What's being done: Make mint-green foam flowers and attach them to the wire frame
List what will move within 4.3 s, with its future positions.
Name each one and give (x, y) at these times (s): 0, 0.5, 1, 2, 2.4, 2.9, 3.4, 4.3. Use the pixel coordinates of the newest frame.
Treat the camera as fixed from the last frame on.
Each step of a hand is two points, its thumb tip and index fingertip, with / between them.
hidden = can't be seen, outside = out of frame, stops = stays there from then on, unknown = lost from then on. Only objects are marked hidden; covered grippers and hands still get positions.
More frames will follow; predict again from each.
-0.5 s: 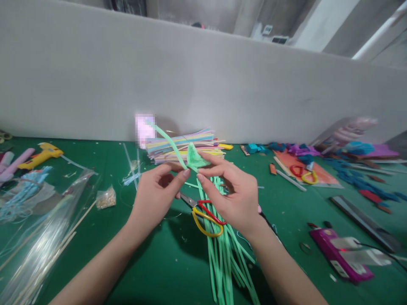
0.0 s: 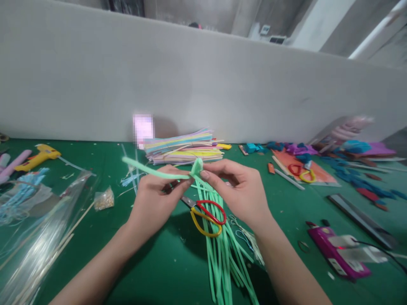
mint-green pipe cleaner leaf with stem: (195, 169) (193, 166) (193, 164) (192, 162) (191, 162) (187, 163) (186, 165) (192, 172)
left hand: (191, 179)/(194, 183) (189, 177)/(191, 185) (187, 173)/(187, 172) (186, 169)/(182, 175) (186, 169)/(183, 175) (190, 172)/(186, 166) (191, 173)/(187, 171) (196, 180)/(197, 176)
right hand: (201, 173)/(199, 170) (199, 178)/(201, 178) (195, 182)/(190, 179) (211, 175)/(205, 173) (216, 171)/(213, 166) (209, 175)/(207, 175) (210, 179)/(209, 175) (212, 176)/(212, 173)

